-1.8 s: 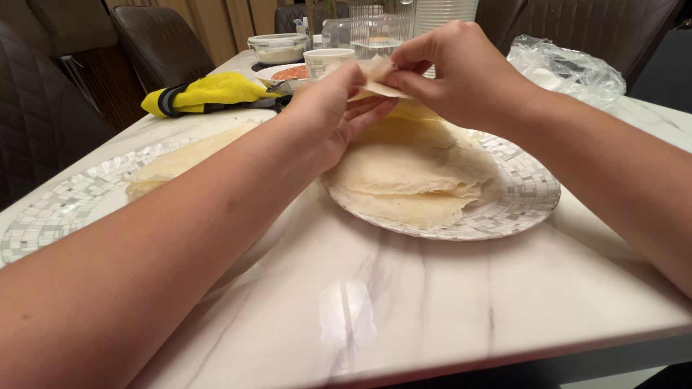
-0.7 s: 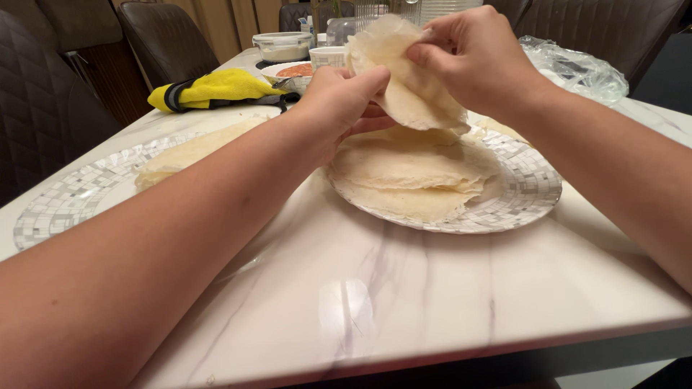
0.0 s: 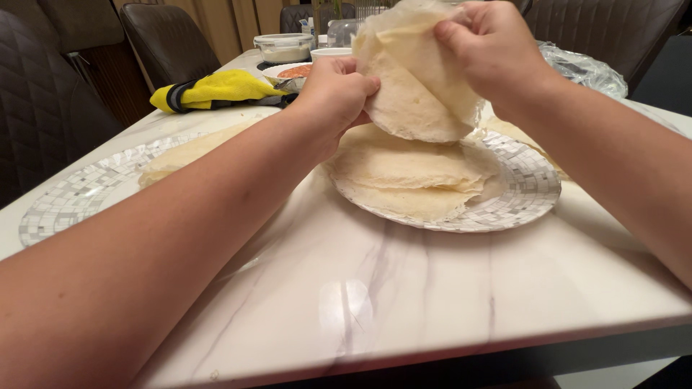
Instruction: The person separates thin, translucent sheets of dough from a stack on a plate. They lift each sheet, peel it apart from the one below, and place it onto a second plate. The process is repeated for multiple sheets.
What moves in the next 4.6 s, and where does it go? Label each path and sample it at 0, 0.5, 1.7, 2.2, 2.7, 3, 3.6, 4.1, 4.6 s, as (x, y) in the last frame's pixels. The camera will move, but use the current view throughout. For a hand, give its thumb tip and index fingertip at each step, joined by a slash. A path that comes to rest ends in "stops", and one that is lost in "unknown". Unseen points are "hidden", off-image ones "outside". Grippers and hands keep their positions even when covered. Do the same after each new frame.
thin round dough sheet: (409, 97) (411, 93) (386, 115) (400, 99) (388, 82) (374, 64) (348, 77) (371, 80) (391, 54)
thin round dough sheet: (430, 49) (447, 52) hidden (467, 28) (480, 40) (494, 32) (539, 89) (538, 139) (538, 139)
left hand: (378, 78)/(387, 74) (373, 76)/(386, 70) (358, 53)/(360, 58) (359, 56)/(356, 66) (370, 47)/(359, 51) (342, 33)/(332, 41) (338, 42)/(336, 56) (349, 47)/(353, 54) (382, 46)/(385, 40)
right hand: (435, 25)/(427, 43) (471, 9)/(463, 27) (417, 23)/(409, 26) outside/(470, 2) outside (550, 1)/outside (566, 60)/(583, 65) (457, 58)/(459, 46) (423, 30)/(406, 42)

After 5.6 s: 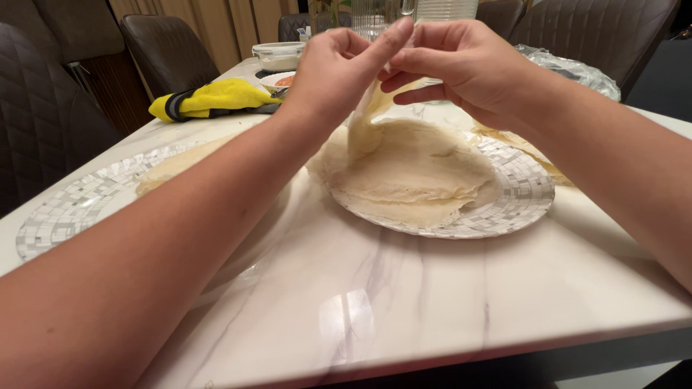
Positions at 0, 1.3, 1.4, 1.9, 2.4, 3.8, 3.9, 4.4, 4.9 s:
thin round dough sheet: (368, 108) (370, 104) (368, 104) (372, 112) (373, 94) (387, 107) (392, 107) (396, 106) (378, 101)
left hand: (400, 34)/(377, 63) (390, 59)/(375, 71) (375, 67)/(358, 78) (388, 52)/(358, 53) (354, 41)/(343, 46) (376, 30)/(362, 48) (376, 33)/(353, 51) (379, 43)/(373, 48) (370, 45)/(365, 44)
right hand: (401, 52)/(390, 59) (392, 65)/(394, 75) (395, 68)/(397, 78) (383, 70)/(383, 75) (388, 64)/(396, 74) (380, 41)/(391, 55) (389, 43)/(395, 55) (390, 43)/(396, 58) (401, 48)/(406, 52)

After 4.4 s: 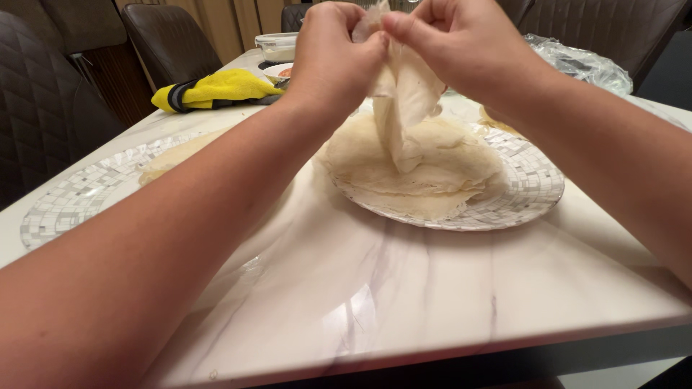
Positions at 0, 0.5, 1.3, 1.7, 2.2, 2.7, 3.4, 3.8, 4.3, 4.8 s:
thin round dough sheet: (402, 97) (384, 93) (392, 102) (386, 97) (389, 110) (374, 92) (370, 78) (368, 75) (363, 74) (330, 46)
thin round dough sheet: hidden (421, 82) (429, 91) (428, 78) (425, 104) (428, 83) (439, 75) (441, 78) (446, 71) (458, 43)
left hand: (386, 33)/(380, 38) (377, 34)/(372, 33) (381, 47)/(367, 51) (360, 43)/(352, 52) (387, 31)/(364, 31) (359, 12)/(333, 4) (343, 20)/(340, 31) (347, 1)/(354, 14) (352, 9)/(356, 11) (276, 14)/(265, 12)
right hand: (398, 32)/(403, 48) (409, 37)/(414, 42) (407, 34)/(410, 42) (407, 30)/(414, 47) (399, 34)/(392, 45) (426, 12)/(411, 24) (442, 3)/(421, 8) (418, 13)/(403, 29) (440, 4)/(425, 14) (498, 3)/(475, 7)

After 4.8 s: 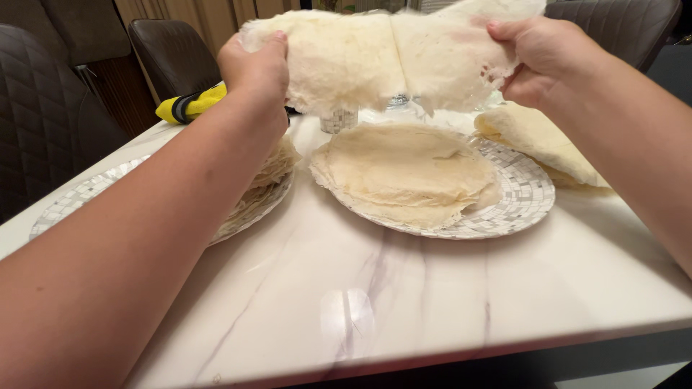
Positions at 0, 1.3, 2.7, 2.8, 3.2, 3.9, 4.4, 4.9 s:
thin round dough sheet: (333, 63) (303, 74) (387, 107) (388, 113) (384, 114) (381, 103) (387, 108) (392, 99)
thin round dough sheet: (456, 59) (418, 163) stops
left hand: (282, 33)/(271, 31) outside/(231, 4) (393, 74)/(383, 69) (407, 76)/(384, 79) (391, 76)/(386, 90) (375, 68)/(369, 74) (382, 82)/(371, 85) (377, 72)/(368, 71)
right hand: (494, 20)/(472, 24) (366, 86)/(373, 54) (410, 69)/(404, 83) (407, 71)/(403, 85) (403, 78)/(399, 85) (402, 81)/(401, 88) (392, 88)/(397, 102) (405, 77)/(409, 95)

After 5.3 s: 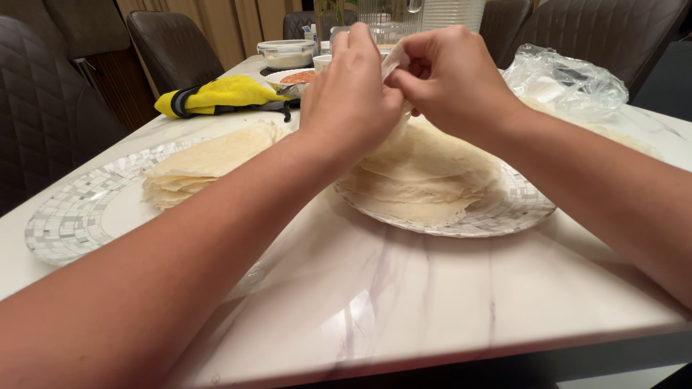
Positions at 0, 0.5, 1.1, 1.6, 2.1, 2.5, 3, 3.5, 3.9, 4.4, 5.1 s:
thin round dough sheet: (396, 103) (387, 88) (387, 124) (375, 82) (388, 122) (371, 91) (370, 112) (368, 98) (367, 106) (350, 55) (320, 42)
thin round dough sheet: hidden hidden hidden hidden hidden (418, 86) (426, 120) (420, 104) (425, 98) (436, 60) (463, 42)
left hand: (387, 87)/(364, 52) (354, 57)/(352, 53) (372, 62)/(363, 41) (352, 29)/(346, 33) (374, 49)/(363, 53) (359, 32)/(354, 42) (374, 57)/(363, 69) (350, 42)/(352, 53) (367, 46)/(363, 57) (322, 5)/(324, 18) (258, 3)/(255, 24)
right hand: (388, 76)/(392, 87) (411, 68)/(414, 76) (387, 72)/(382, 73) (404, 59)/(402, 76) (392, 64)/(390, 64) (415, 45)/(415, 64) (396, 62)/(392, 67) (431, 40)/(421, 56) (404, 52)/(397, 57) (462, 8)/(443, 23) (502, 13)/(498, 16)

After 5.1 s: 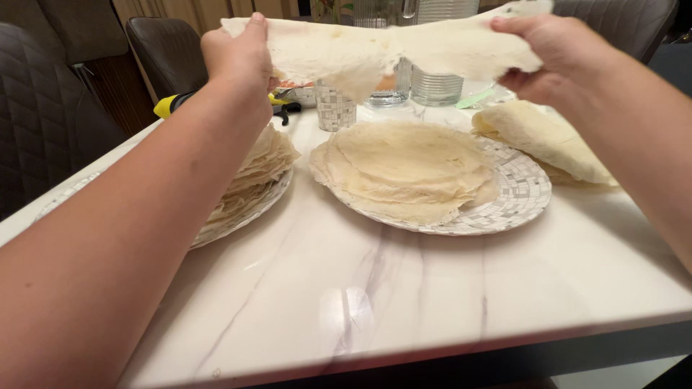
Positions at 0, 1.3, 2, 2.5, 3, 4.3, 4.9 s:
thin round dough sheet: (319, 52) (421, 69) (420, 158) (424, 136) stops
thin round dough sheet: (545, 136) (545, 136) (545, 136) (549, 95) (538, 91) outside (435, 8)
thin round dough sheet: (460, 49) (409, 164) hidden hidden hidden hidden hidden
left hand: (258, 17)/(255, 36) (385, 61)/(389, 67) (449, 164)/(421, 121) (435, 169)/(411, 139) (448, 164)/(424, 141) (313, 61)/(319, 63) (406, 68)/(401, 77)
right hand: (497, 19)/(493, 22) (453, 10)/(427, 20) (505, 98)/(506, 95) (472, 132)/(479, 105) (479, 131)/(478, 108) (454, 35)/(450, 43) (441, 47)/(426, 66)

